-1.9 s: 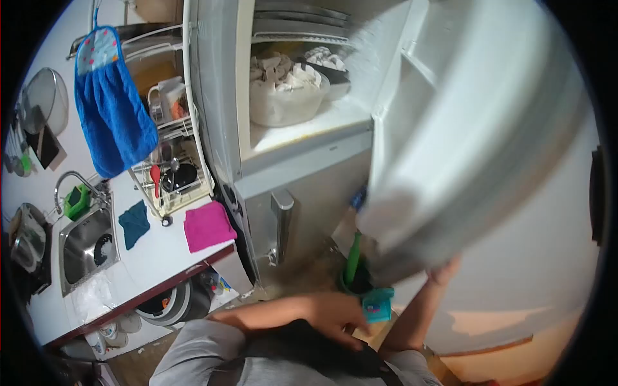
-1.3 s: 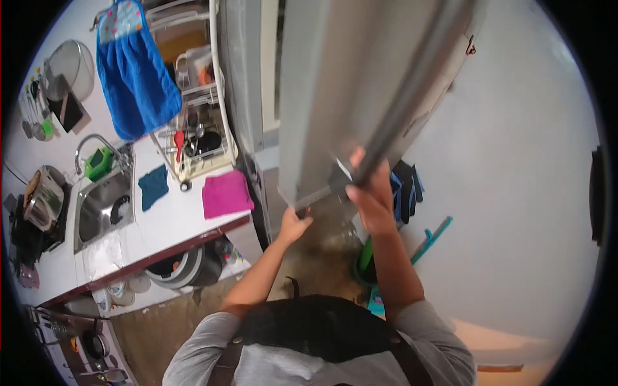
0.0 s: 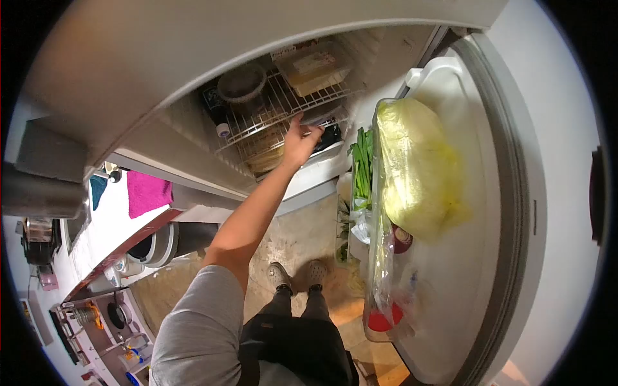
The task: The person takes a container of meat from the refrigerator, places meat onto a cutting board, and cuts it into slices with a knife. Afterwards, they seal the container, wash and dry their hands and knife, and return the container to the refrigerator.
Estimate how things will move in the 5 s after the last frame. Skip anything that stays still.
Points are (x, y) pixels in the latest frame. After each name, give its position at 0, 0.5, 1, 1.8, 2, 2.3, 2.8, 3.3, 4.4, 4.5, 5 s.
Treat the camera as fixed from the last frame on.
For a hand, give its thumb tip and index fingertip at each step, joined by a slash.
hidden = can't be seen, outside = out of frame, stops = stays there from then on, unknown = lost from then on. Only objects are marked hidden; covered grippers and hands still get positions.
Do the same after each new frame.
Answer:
small clear container with yellow food: (311, 66) (311, 66) (311, 66) (306, 73) (303, 136) (269, 156) (274, 139) (274, 139) (274, 139) (274, 139) hidden
green container lid: hidden (302, 32) (302, 32) (302, 32) (302, 32) (302, 32) (302, 32) (309, 27) (327, 58) (327, 75) (186, 308)
large translucent meat container: hidden (296, 45) (296, 45) (296, 45) (296, 45) (296, 45) (296, 45) (304, 44) (314, 83) (314, 103) (247, 288)
left hand: (321, 127)/(303, 111) (299, 123)/(293, 107) (257, 83)/(252, 54) (263, 53)/(251, 49) (273, 129)/(275, 126) (239, 177)/(238, 173) (249, 123)/(240, 108) (253, 81)/(252, 68) (288, 40)/(293, 35) (289, 57)/(293, 52) (215, 306)/(187, 268)
right hand: (431, 331)/(427, 329) (412, 330)/(408, 330) (303, 165)/(305, 163) (316, 75)/(317, 82) (311, 146)/(315, 154) (272, 159)/(275, 162) (324, 115)/(335, 115) (255, 38)/(253, 28) (341, 46)/(357, 46) (342, 68)/(365, 64) (255, 341)/(282, 298)

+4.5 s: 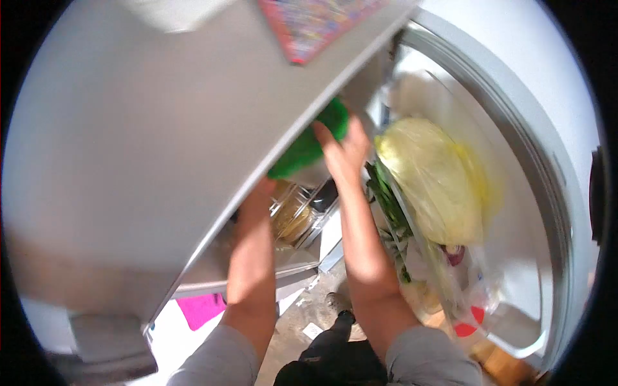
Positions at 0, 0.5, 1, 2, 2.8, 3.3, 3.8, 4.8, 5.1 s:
lower refrigerator door: (468, 203) (468, 203) (468, 203) (397, 267) outside stops
green container lid: (309, 140) outside (148, 360) (142, 336) (142, 336) (142, 336) (142, 336) (142, 336) (164, 320)
large translucent meat container: (311, 164) (330, 352) (178, 353) (172, 331) stops
white cutting board: hidden hidden hidden hidden hidden hidden (56, 345) (164, 360) (137, 371)
left hand: (267, 133)/(268, 125) (303, 382)/(264, 359) (169, 366)/(162, 376) (107, 380)/(96, 375) unknown
right hand: (318, 123)/(336, 107) outside/(360, 359) (147, 336)/(147, 321) (479, 340)/(445, 301) unknown

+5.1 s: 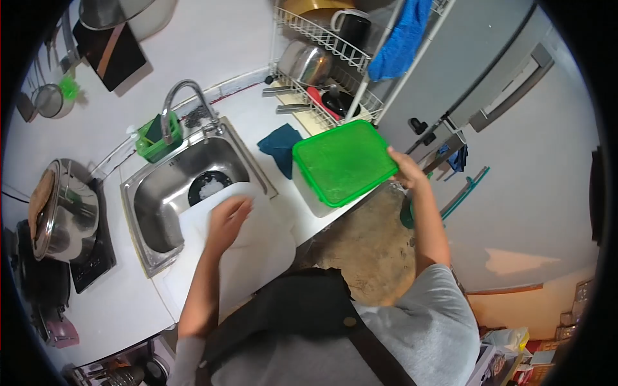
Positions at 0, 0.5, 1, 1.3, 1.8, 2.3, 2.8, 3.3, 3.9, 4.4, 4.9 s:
green container lid: (346, 162) (325, 172) (321, 165) (322, 170) (316, 166) (317, 167) (330, 119) (255, 110) stops
large translucent meat container: (335, 181) (326, 187) (323, 181) (322, 182) (320, 181) (320, 180) (325, 180) (316, 171) stops
chunk of cooked meat: hidden hidden hidden hidden hidden hidden (312, 184) (312, 184) hidden hidden (236, 232)
left hand: (248, 203)/(249, 200) (291, 153)/(288, 156) (328, 195)/(334, 200) (280, 170)/(292, 169) (299, 163)/(298, 164) (302, 191)/(302, 187) (305, 192)/(290, 179) (280, 233)/(269, 222) (324, 179)/(313, 164) (323, 178)/(300, 172) (225, 224)/(225, 227)
right hand: (388, 145)/(382, 152) (373, 167)/(367, 162) (299, 144)/(302, 134) (319, 139)/(324, 153) (322, 134)/(333, 143) (363, 190)/(354, 195) (358, 125)/(353, 112) (258, 121)/(253, 119) (333, 136)/(334, 133) (374, 158)/(375, 158) (290, 95)/(288, 96)

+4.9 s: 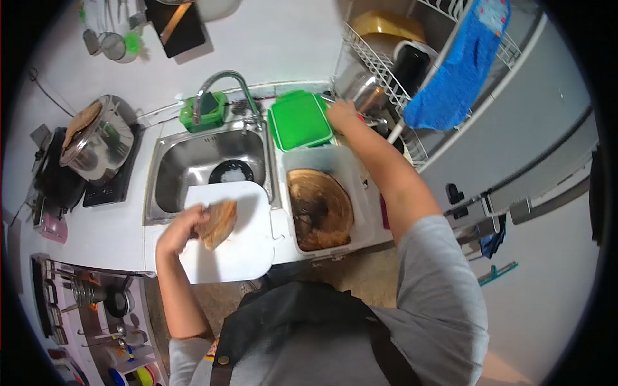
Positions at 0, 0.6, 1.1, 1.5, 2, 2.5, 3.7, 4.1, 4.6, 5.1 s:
chunk of cooked meat: (218, 224) (205, 242) (206, 247) (204, 245) (203, 242) (208, 242) stops
steel kitchen knife: hidden hidden (318, 127) (269, 144) (234, 240) (229, 249) (229, 267) (231, 269) (208, 248) (215, 253)
left hand: (208, 213)/(210, 215) (198, 246)/(188, 227) (203, 255)/(194, 235) (199, 254)/(196, 231) (196, 243)/(190, 235) (202, 237)/(199, 233) stops
right hand: (334, 116)/(333, 116) (344, 135)/(338, 126) (320, 133)/(311, 127) (287, 143)/(297, 138) (241, 266)/(242, 252) (243, 266)/(248, 259) (256, 281)/(256, 279) (256, 282)/(258, 278) (231, 265)/(235, 262) (239, 271)/(241, 268)

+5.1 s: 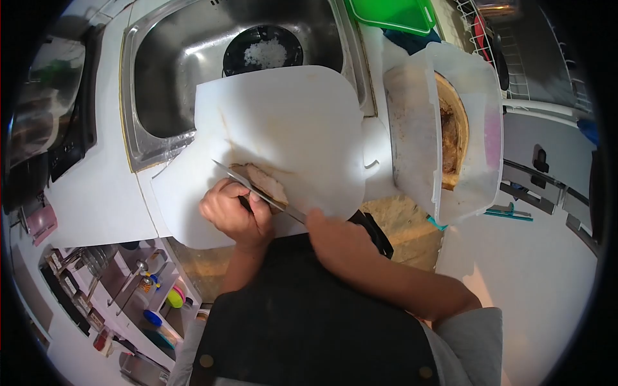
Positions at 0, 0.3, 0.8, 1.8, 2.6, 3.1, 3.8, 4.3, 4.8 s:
steel kitchen knife: (270, 200) (273, 198) (293, 187) (300, 212) (295, 223) (285, 215) (287, 213) (268, 195) (278, 184)
right hand: (319, 229)/(322, 225) (323, 228)/(325, 223) (334, 219)/(337, 215) (347, 247)/(351, 239) (349, 253)/(356, 256) (338, 246)/(341, 243) (329, 240)/(332, 236) (315, 224)/(317, 219) (317, 215)/(320, 209)

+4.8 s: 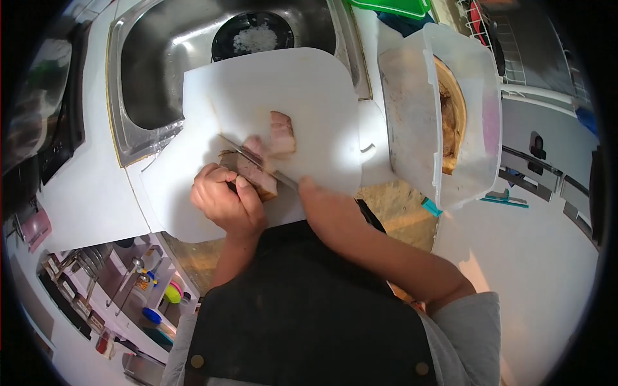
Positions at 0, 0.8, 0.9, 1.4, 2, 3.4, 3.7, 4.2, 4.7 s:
steel kitchen knife: (271, 171) (290, 183) (295, 177) (308, 204) (286, 219) (278, 211) (264, 197) (272, 180) (332, 198)
slice of meat: (255, 149) (267, 152) (272, 146) (281, 139) stops
left hand: (240, 177)/(231, 172) (270, 189)/(239, 176) (275, 190)/(245, 174) (262, 193)/(236, 178) (243, 184)/(230, 174) (245, 180)/(232, 172) (243, 179)/(232, 173) (242, 181)/(231, 175) (238, 185)/(226, 176)
right hand: (312, 202)/(315, 195) (325, 212)/(332, 201) (328, 204)/(336, 195) (324, 227)/(328, 214) (332, 251)/(341, 251) (323, 244)/(326, 237) (313, 233)/(316, 225) (312, 212)/(314, 205) (347, 227)/(356, 221)

